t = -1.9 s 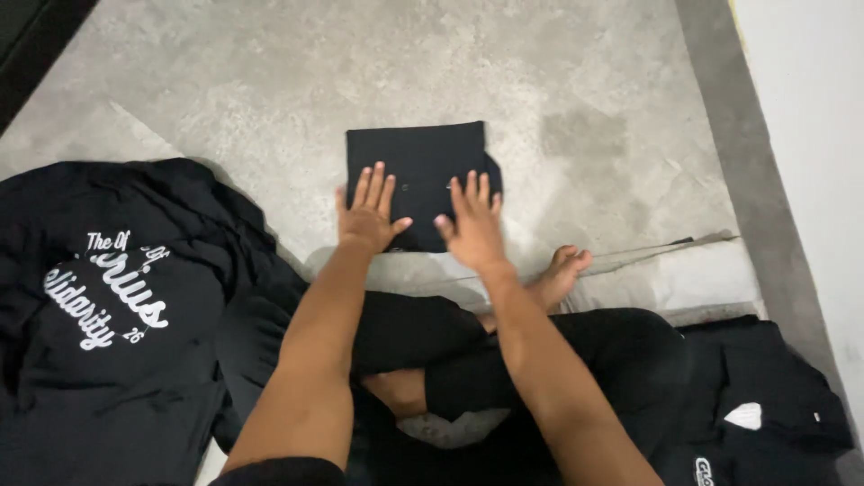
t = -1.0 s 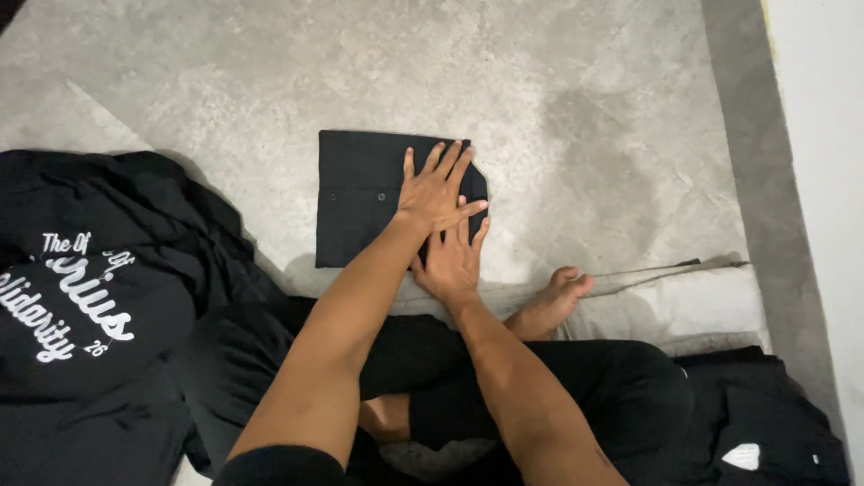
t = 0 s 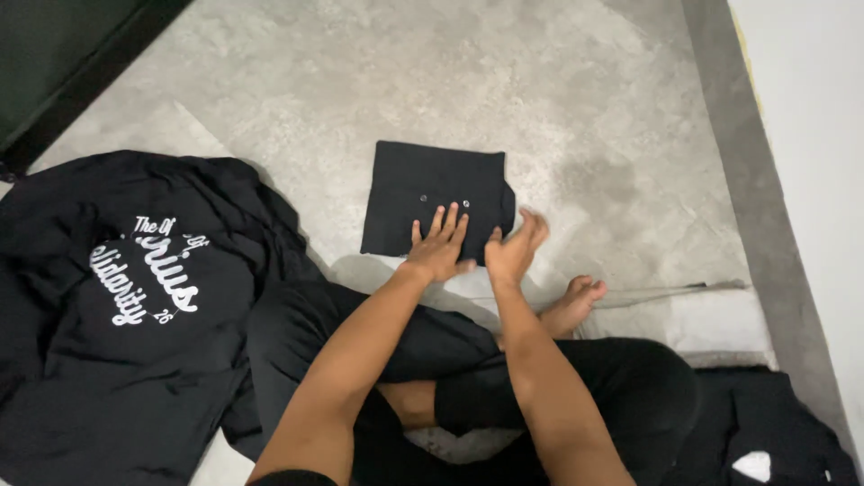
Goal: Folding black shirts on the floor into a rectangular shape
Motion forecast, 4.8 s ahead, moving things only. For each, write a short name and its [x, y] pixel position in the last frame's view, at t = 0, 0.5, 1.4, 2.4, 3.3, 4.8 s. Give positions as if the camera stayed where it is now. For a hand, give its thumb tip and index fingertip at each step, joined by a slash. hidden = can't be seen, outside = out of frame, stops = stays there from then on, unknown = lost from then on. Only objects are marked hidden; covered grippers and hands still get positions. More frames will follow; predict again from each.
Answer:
black collared shirt with chest patches: [439, 200] [438, 195] [439, 183] [475, 228] [470, 224] [467, 223]
left hand: [474, 264]/[466, 217] [465, 276]/[467, 210] [448, 200]/[447, 195] [424, 185]/[425, 190] [417, 184]/[415, 184] [475, 233]/[454, 193]
right hand: [496, 229]/[521, 208] [483, 234]/[516, 228] [516, 224]/[521, 218] [526, 200]/[527, 204] [532, 190]/[535, 181] [476, 223]/[494, 195]

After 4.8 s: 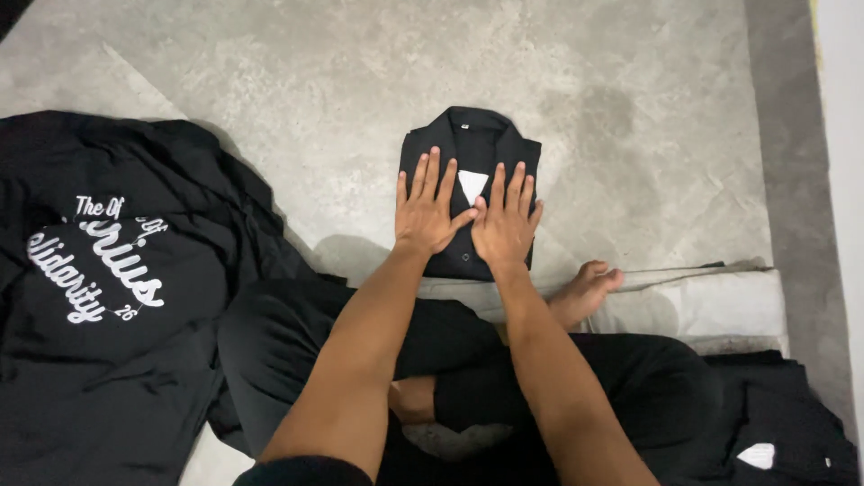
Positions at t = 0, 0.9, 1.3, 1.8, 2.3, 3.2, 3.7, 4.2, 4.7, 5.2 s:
black collared shirt with chest patches: [467, 200] [464, 199] [473, 208] [474, 207] [727, 298] outside outside outside outside outside
left hand: [476, 212]/[453, 163] [414, 183]/[402, 192] [438, 193]/[419, 189] [446, 204]/[435, 177] [673, 267]/[686, 233] [782, 466]/[805, 432] [761, 464]/[775, 411] [757, 484]/[784, 425] [753, 463]/[775, 430] [750, 468]/[787, 434]
right hand: [478, 200]/[500, 166] [522, 188]/[535, 195] [530, 186]/[533, 199] [535, 192]/[538, 183] [849, 353]/[835, 326] outside outside outside outside outside

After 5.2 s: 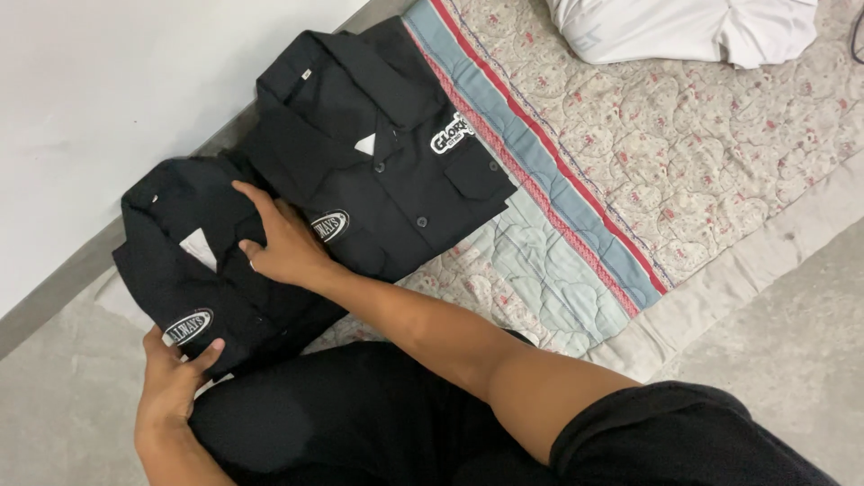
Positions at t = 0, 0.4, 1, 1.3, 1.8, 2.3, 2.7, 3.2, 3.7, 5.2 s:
black collared shirt with chest patches: [213, 267] [216, 264] [206, 268] [200, 278] [209, 287] [188, 304] [199, 298] [201, 314] [201, 314] hidden
left hand: [218, 341]/[174, 320] [219, 339]/[172, 320] [219, 341]/[161, 328] [216, 355]/[174, 340] [228, 373]/[176, 355] [204, 385]/[118, 362] [232, 373]/[189, 356] [122, 451]/[93, 448] outside outside
right hand: [246, 244]/[236, 182] [247, 243]/[264, 184] [244, 243]/[218, 201] [244, 248]/[210, 203] [251, 261]/[222, 215] [212, 300]/[186, 241] [204, 334]/[170, 291] [175, 344]/[147, 306] outside outside

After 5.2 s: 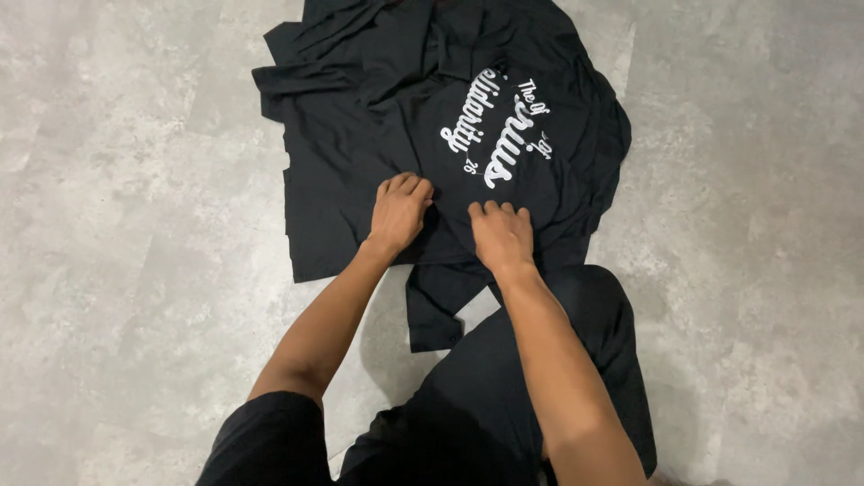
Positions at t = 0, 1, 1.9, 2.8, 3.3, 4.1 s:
black shirt with white script lettering: [439, 135] [432, 134] [516, 134] [370, 173] [376, 181] [374, 187]
left hand: [430, 201]/[426, 199] [412, 174]/[368, 158] [441, 113]/[435, 127] [245, 183]/[228, 195] [284, 204]/[279, 203] [286, 214]/[285, 203]
right hand: [482, 232]/[476, 212] [489, 205]/[490, 198] [666, 187]/[639, 188] [512, 212]/[534, 184] [533, 189]/[539, 175] [521, 207]/[570, 172]

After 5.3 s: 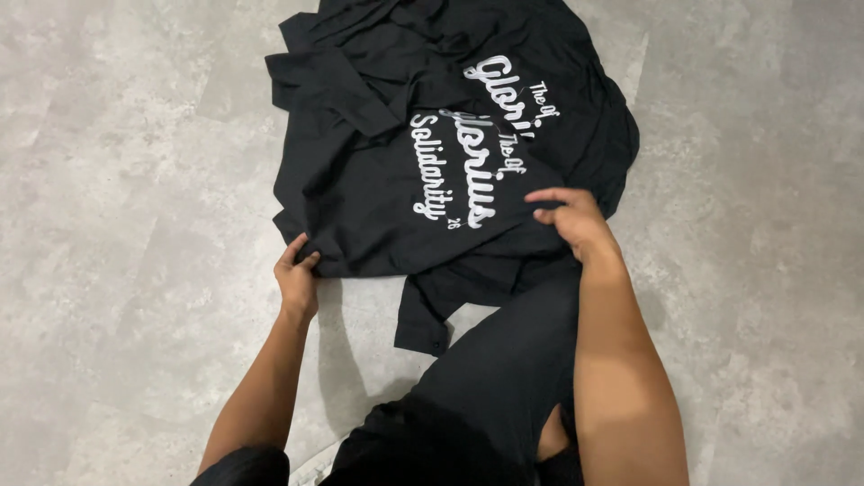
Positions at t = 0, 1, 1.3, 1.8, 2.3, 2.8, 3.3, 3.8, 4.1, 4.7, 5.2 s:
black shirt with white script lettering: [412, 175] [397, 164] [460, 181] [805, 380] [809, 397] [819, 398] [815, 380] [819, 383] [822, 385] [819, 376] [770, 371]
left hand: [319, 250]/[307, 231] [300, 185]/[303, 169] [356, 173]/[360, 165] [659, 294]/[646, 282] [636, 305]/[666, 274] [624, 275]/[628, 266] [646, 294]/[642, 273] [660, 267]/[659, 259] [660, 266]/[656, 259] [659, 243]/[653, 238] [631, 257]/[625, 248]
right hand: [536, 216]/[529, 193] [530, 242]/[546, 207] [578, 265]/[597, 238] outside outside outside outside outside outside outside outside

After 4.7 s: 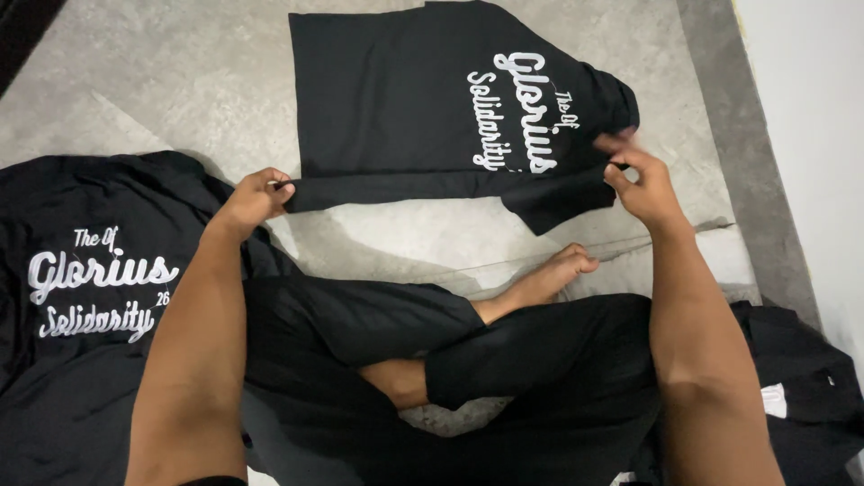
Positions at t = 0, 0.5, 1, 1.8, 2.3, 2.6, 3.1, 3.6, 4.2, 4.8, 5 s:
black shirt with white script lettering: [452, 111] [449, 140] [448, 129] [449, 125] [447, 132] [446, 129] [449, 126] [439, 121] [440, 124] [450, 138] [447, 139]
left hand: [292, 186]/[292, 184] [294, 218]/[292, 214] [292, 187]/[289, 184] [348, 186]/[338, 151] [329, 185]/[325, 169] [328, 174]/[322, 167] [360, 178]/[342, 161] [369, 207]/[350, 181] [485, 206]/[485, 192] [514, 210]/[490, 208] [505, 205]/[494, 204]
right hand: [596, 166]/[599, 161] [592, 219]/[596, 200] [603, 169]/[605, 161] [572, 168]/[581, 141] [588, 161]/[598, 143] [582, 160]/[591, 148] [589, 169]/[600, 175] [585, 190]/[593, 173] [579, 177]/[587, 155] [586, 202]/[585, 197] [582, 198]/[581, 191]

